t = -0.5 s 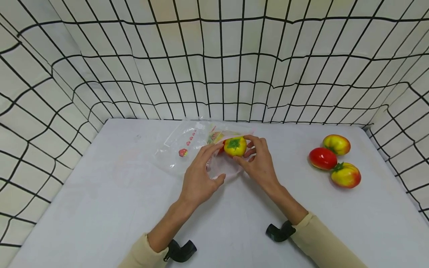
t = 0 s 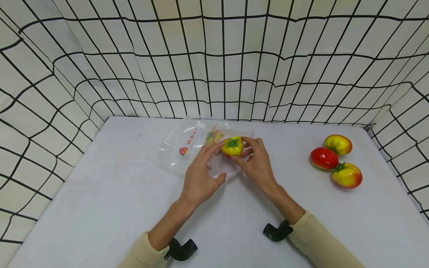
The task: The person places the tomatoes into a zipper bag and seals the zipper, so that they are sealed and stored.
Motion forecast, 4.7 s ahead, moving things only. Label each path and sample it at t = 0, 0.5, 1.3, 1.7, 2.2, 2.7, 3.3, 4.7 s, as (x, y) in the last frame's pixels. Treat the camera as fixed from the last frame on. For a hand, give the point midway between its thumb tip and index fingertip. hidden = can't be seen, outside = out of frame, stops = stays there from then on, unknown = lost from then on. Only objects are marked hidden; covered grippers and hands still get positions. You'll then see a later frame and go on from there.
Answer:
right hand: (228, 149) (226, 150) (232, 153) (242, 151) (258, 150) (275, 146) (290, 146) (316, 148)

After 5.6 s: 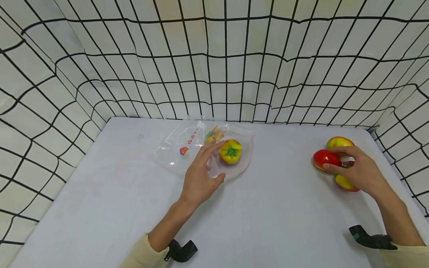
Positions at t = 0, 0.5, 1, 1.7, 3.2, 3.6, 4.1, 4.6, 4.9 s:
mostly red tomato: (326, 160) (328, 158) (325, 157) (322, 152) (293, 156) (287, 158) (280, 159) (272, 161) (267, 160)
right hand: (318, 159) (318, 160) (317, 159) (315, 153) (287, 156) (282, 158) (275, 160) (267, 162) (264, 161)

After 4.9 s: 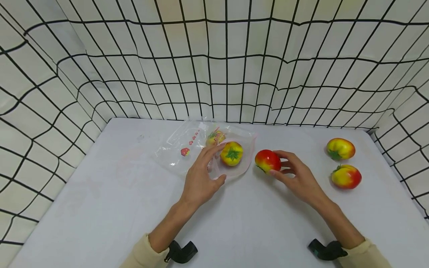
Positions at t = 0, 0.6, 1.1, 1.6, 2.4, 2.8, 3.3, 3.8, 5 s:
mostly red tomato: (267, 161) (259, 160) (255, 161) (251, 161) (247, 158) (244, 156) (243, 153) (240, 152) (231, 145)
right hand: (264, 162) (254, 163) (250, 162) (247, 163) (242, 160) (241, 159) (241, 155) (237, 153) (233, 154)

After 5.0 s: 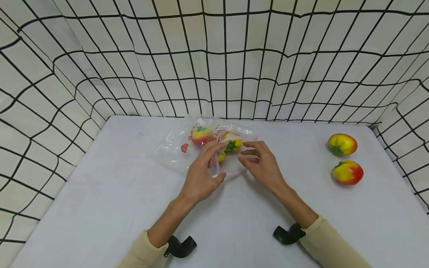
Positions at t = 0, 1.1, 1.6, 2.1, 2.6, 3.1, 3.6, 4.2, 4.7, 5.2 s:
right hand: (233, 152) (261, 148) (276, 149) (288, 149) (301, 150) (312, 151) (328, 152) (337, 154) (340, 158) (333, 164)

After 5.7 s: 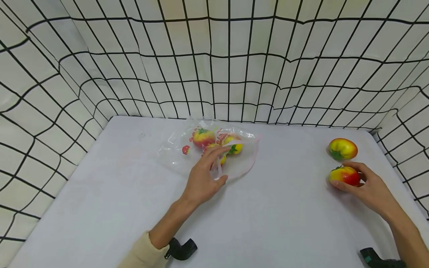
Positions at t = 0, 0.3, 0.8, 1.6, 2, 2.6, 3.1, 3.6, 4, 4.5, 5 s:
yellow-red tomato: (345, 177) (339, 175) (324, 171) (309, 165) (303, 165) (286, 163) (279, 163) (269, 163) (261, 161) (254, 160) (248, 160)
right hand: (330, 172) (324, 170) (311, 168) (300, 163) (294, 164) (279, 164) (273, 164) (263, 163) (255, 162) (249, 161) (242, 161)

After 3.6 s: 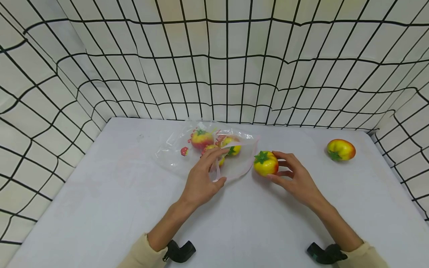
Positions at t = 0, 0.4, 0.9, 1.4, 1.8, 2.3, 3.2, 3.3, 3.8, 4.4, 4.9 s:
yellow-red tomato: (266, 164) (258, 162) (251, 161) (246, 161) (242, 161) (237, 162) (233, 162) (232, 162) (229, 161) (225, 160) (224, 160)
right hand: (261, 164) (254, 163) (247, 162) (241, 162) (237, 162) (233, 164) (229, 162) (229, 162) (226, 163) stops

